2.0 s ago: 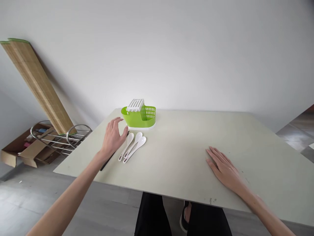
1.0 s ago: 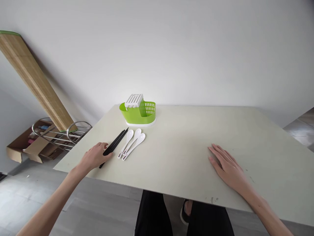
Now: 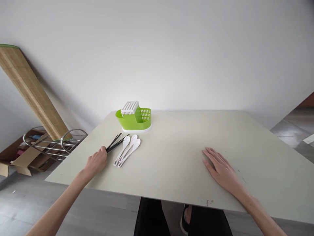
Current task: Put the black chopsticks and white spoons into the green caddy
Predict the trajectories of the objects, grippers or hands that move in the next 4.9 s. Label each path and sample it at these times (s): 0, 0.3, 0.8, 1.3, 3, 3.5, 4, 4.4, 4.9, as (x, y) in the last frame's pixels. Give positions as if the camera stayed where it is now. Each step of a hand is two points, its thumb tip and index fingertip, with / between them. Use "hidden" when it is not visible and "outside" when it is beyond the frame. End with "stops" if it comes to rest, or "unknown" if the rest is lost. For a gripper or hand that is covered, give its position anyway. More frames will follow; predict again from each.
bunch of white spoons: (127, 149) (127, 149) (127, 149) (127, 149) (127, 149) (127, 149) (127, 149) (127, 149) (135, 145)
bunch of black chopsticks: (112, 146) (105, 140) (156, 136) (171, 144) (170, 148) (170, 150) (169, 153) stops
left hand: (102, 157)/(105, 155) (102, 151)/(101, 152) (161, 150)/(151, 159) (178, 161)/(177, 159) unknown
right hand: (205, 161)/(202, 150) (205, 161)/(202, 150) (164, 153)/(164, 136) (160, 136)/(170, 150) (169, 139)/(169, 143) (169, 142)/(172, 141) (178, 152)/(183, 145) (198, 164)/(198, 158) (199, 163)/(196, 161)

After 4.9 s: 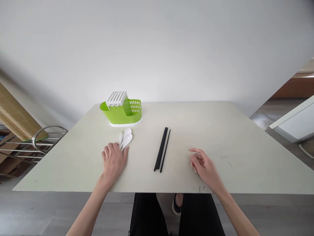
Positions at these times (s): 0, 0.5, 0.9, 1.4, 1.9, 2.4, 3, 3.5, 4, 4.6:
green utensil caddy: (122, 111) (122, 111) (122, 111) (122, 111) (122, 111) (131, 110) (173, 108) (174, 108) stops
bunch of white spoons: (124, 142) (152, 140) (188, 143) (190, 144) (183, 151) stops
pair of black chopsticks: hidden hidden hidden hidden hidden hidden hidden hidden (159, 147) (151, 150)
left hand: (126, 148)/(118, 147) (148, 145)/(146, 152) (183, 146)/(179, 149) (186, 152)/(181, 149) (129, 98)/(123, 88) (130, 95)/(130, 92) (184, 90)/(178, 90) (156, 132)/(152, 133) (160, 145)/(155, 147) (151, 149)/(149, 151)
right hand: (192, 155)/(189, 153) (192, 155)/(188, 153) (193, 153)/(189, 152) (193, 153)/(188, 152) (192, 154)/(187, 154) (191, 154)/(186, 153) (192, 153)/(186, 152) (191, 153)/(185, 153) (195, 127)/(190, 127) (188, 122)/(182, 115)

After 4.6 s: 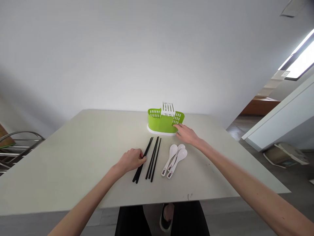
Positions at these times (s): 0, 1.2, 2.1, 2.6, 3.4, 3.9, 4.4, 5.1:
green utensil caddy: (165, 121) (171, 124) stops
pair of black chopsticks: (143, 160) hidden (146, 153) (169, 172) (165, 167) (159, 166) (155, 166) (160, 152)
right hand: (178, 132)/(173, 126) (173, 168)/(164, 156) (174, 163)/(169, 160) (170, 145)/(167, 158) (168, 147)/(165, 158) (170, 143)/(168, 152) (167, 144)/(166, 153) (173, 138)/(172, 144)

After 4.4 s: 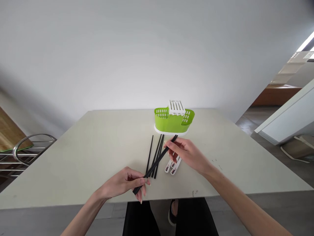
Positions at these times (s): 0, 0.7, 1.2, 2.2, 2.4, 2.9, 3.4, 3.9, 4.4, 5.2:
pair of black chopsticks: (156, 163) (161, 149) (164, 148) (166, 149) (166, 149) (166, 149) (160, 147) (172, 90) (164, 112) (158, 107)
left hand: (148, 180)/(146, 195) (143, 167)/(144, 177) (142, 167)/(142, 177) (142, 166)/(143, 177) (143, 167)/(144, 177) (142, 167)/(142, 175) (136, 163)/(136, 173) (122, 144)/(124, 149) stops
right hand: (166, 141)/(167, 150) (173, 134)/(172, 140) (180, 133)/(177, 140) (183, 133)/(180, 140) (184, 133)/(182, 140) (183, 134)/(181, 140) (176, 132)/(175, 138) (184, 78)/(186, 87) (165, 106)/(169, 111) (157, 98)/(160, 101)

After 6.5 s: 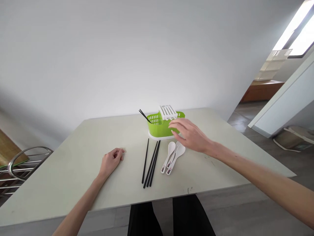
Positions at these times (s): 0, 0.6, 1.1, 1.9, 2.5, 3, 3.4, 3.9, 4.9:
pair of black chopsticks: (145, 117) (151, 118) (150, 113) (152, 111) (150, 112) stops
pair of black chopsticks: hidden hidden hidden hidden hidden (148, 163) (140, 163) (141, 166) (136, 149)
left hand: (125, 149)/(125, 154) (153, 115)/(148, 115) (147, 107)/(148, 111) (153, 102)/(153, 108) (148, 127)/(144, 128) (150, 157)/(145, 157) (141, 159)/(139, 161) (144, 164)/(138, 168) (138, 145)/(140, 150)
right hand: (175, 132)/(168, 129) (200, 146)/(196, 145) (203, 148)/(200, 147) (202, 148)/(200, 147) (203, 149)/(201, 148) (203, 150)/(201, 148) (204, 150)/(202, 149) (204, 150)/(201, 149) (178, 161)/(174, 160)

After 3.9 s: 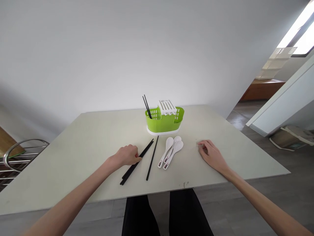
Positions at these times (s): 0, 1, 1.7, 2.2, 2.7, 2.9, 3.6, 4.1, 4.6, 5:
pair of black chopsticks: (137, 161) (133, 144) (136, 145) (142, 147) (145, 146) (145, 141) (127, 97) (143, 106) (147, 107) (144, 106)
left hand: (140, 160)/(134, 163) (134, 140)/(136, 145) (138, 144)/(142, 148) (145, 147)/(146, 150) (136, 140)/(137, 143) (138, 136)/(137, 141) (124, 91)/(119, 95) (146, 105)/(142, 106) (151, 106)/(146, 106) (148, 105)/(143, 106)
right hand: (200, 147)/(198, 146) (174, 156)/(170, 156) (149, 160)/(145, 162) (153, 159)/(150, 163) (165, 155)/(168, 166) (168, 151)/(169, 162) (201, 141)/(199, 145) (200, 145)/(198, 149) stops

